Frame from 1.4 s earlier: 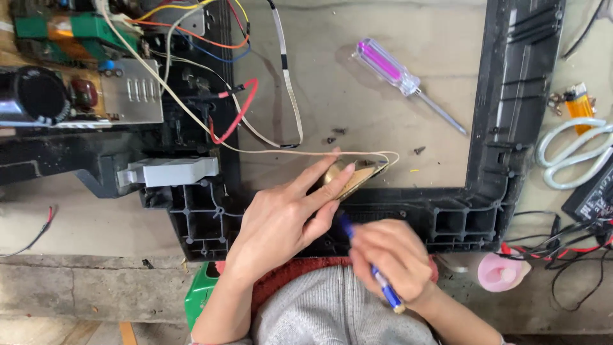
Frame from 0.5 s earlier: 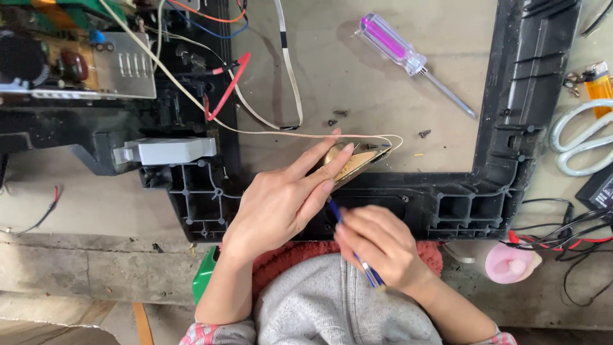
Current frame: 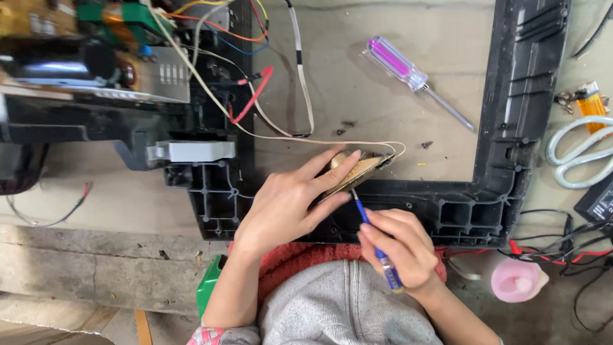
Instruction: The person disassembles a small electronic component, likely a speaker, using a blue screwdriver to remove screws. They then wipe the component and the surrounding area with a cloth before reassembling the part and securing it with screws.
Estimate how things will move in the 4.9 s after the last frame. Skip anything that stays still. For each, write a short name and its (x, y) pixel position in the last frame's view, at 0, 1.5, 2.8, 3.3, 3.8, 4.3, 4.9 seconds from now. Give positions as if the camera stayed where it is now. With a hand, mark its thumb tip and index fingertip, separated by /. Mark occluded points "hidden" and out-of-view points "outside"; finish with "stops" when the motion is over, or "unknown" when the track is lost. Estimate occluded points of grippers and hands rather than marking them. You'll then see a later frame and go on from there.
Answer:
small oblong metal speaker: (354, 172) (256, 193) (276, 186) (277, 192) stops
blue screwdriver: (378, 245) (312, 284) (337, 268) (356, 257) (319, 286) (330, 277) (334, 271)
left hand: (346, 197)/(358, 155) (193, 236)/(269, 156) (242, 240)/(285, 163) (235, 240)/(289, 168) (229, 243)/(287, 171) (229, 238)/(287, 168) (229, 230)/(289, 167)
right hand: (360, 233)/(365, 225) (298, 275)/(302, 264) (321, 251)/(330, 252) (342, 238)/(346, 246) (303, 271)/(309, 268) (313, 260)/(321, 262) (318, 255)/(326, 258)

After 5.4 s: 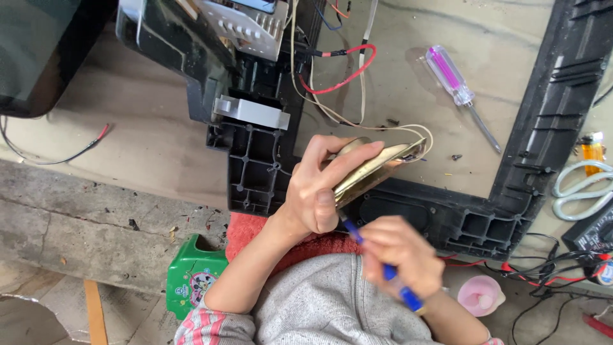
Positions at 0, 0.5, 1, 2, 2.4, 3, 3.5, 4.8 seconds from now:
small oblong metal speaker: (374, 168) (374, 166) (379, 170) (442, 283) (421, 271) (413, 263) (402, 247) (395, 226)
blue screwdriver: (381, 264) (403, 248) (416, 267) outside outside outside outside (482, 342)
left hand: (323, 196)/(372, 147) (328, 195)/(374, 146) (312, 166)/(355, 125) (421, 307)/(429, 232) (396, 291)/(410, 219) (390, 289)/(408, 212) (383, 268)/(397, 202) (376, 239)/(389, 181)
right hand: (364, 249)/(364, 244) (392, 247)/(393, 249) (417, 277)/(384, 251) outside/(487, 299) (485, 323)/(470, 300) (472, 326)/(459, 295) (472, 308)/(455, 280) (453, 291)/(447, 270)

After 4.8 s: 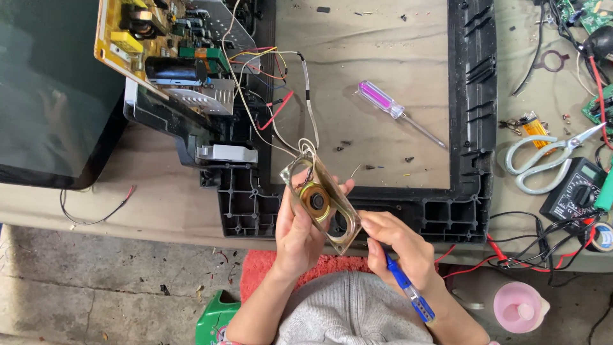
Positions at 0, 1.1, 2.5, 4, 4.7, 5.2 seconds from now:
small oblong metal speaker: (320, 202) (308, 213) (309, 215) (294, 213) (310, 226) (304, 214)
blue screwdriver: (399, 276) (383, 287) (365, 283) (354, 286) stops
left hand: (301, 210)/(314, 174) (282, 208)/(305, 187) (277, 207)/(306, 193) (261, 205)/(289, 189) (279, 217)/(308, 208) (272, 205)/(300, 189)
right hand: (372, 242)/(363, 226) (350, 253)/(346, 237) (338, 247)/(335, 235) (327, 249)/(325, 238) (332, 251)/(331, 237) (333, 243)/(328, 237)

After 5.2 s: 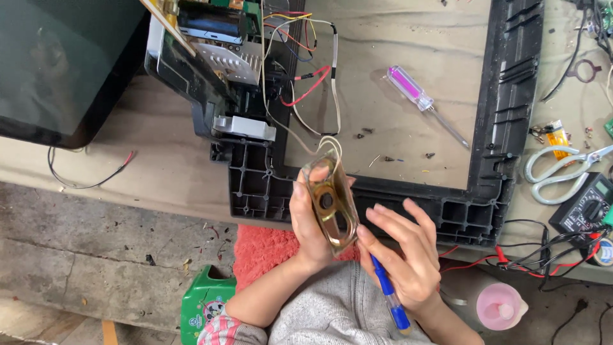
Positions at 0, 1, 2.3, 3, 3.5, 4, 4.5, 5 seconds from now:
small oblong metal speaker: (330, 202) (328, 207) (362, 223) (357, 221) (366, 229) (376, 230) (365, 219) (400, 150)
blue screwdriver: (385, 281) (383, 286) (399, 271) (414, 281) (402, 282) (417, 273) (478, 274) (510, 274)
left hand: (298, 189)/(328, 175) (291, 195)/(324, 181) (331, 196)/(361, 198) (326, 190)/(362, 196) (337, 204)/(364, 212) (350, 199)/(380, 207) (346, 181)/(371, 197) (402, 170)/(392, 138)
right hand: (362, 237)/(360, 230) (354, 246)/(366, 259) (375, 233)/(386, 245) (387, 248)/(402, 253) (384, 236)/(392, 253) (396, 225)/(405, 242) (429, 248)/(439, 245) (470, 243)/(469, 247)

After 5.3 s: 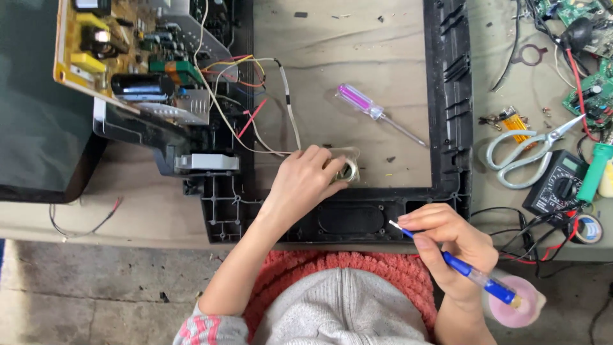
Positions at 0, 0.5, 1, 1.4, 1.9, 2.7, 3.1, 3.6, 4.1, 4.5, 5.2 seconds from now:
small oblong metal speaker: (343, 169) (322, 201) (317, 239) (311, 249) (311, 249) (305, 226) (314, 236) (312, 241) (316, 240) (314, 236) (314, 233)
blue screwdriver: (458, 265) (473, 278) (401, 283) (400, 262) (399, 265) (395, 266) (403, 244) (403, 238) (396, 239) (384, 246) (389, 234)
left hand: (343, 184)/(340, 160) (298, 171)/(332, 170) (282, 203)/(318, 208) (278, 218)/(325, 213) (268, 222)/(324, 214) (271, 191)/(316, 201) (283, 197)/(319, 210) (277, 203)/(323, 217) (278, 209)/(325, 219) (274, 207)/(323, 210) (270, 209)/(323, 204)
right hand: (418, 236)/(423, 246) (488, 268)/(410, 229) (358, 256)/(369, 250) (350, 231)/(365, 233) (341, 229)/(353, 238) (343, 251)/(356, 251) (354, 228)/(365, 227) (352, 225)/(365, 227) (349, 225)/(364, 231) (337, 239)/(353, 244) (343, 226)/(360, 234)

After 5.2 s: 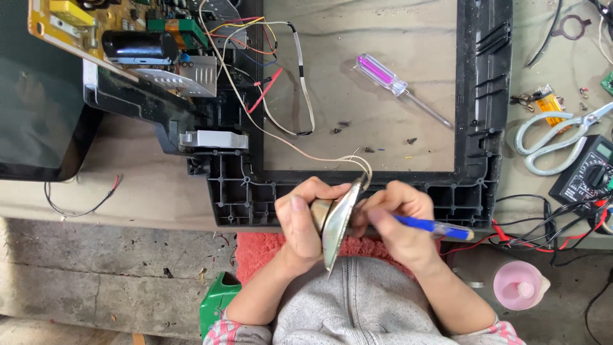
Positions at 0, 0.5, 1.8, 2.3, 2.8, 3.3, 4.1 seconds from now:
small oblong metal speaker: (337, 222) (344, 224) (345, 228) (344, 231) (344, 225) (344, 215) (335, 208)
blue screwdriver: (418, 224) (423, 229) (453, 254) (435, 254) (433, 241) (416, 256) (419, 249)
left hand: (290, 195)/(347, 190) (298, 193)/(353, 192) (310, 182)/(358, 206) (312, 187)/(359, 208) (315, 180)/(358, 206) (312, 175)/(355, 193) (301, 169)/(344, 185)
right hand: (365, 214)/(383, 223) (372, 213)/(388, 223) (409, 231)/(421, 230) (387, 231)/(396, 230) (390, 223)/(398, 221) (372, 252)/(373, 242) (377, 259)/(377, 269)

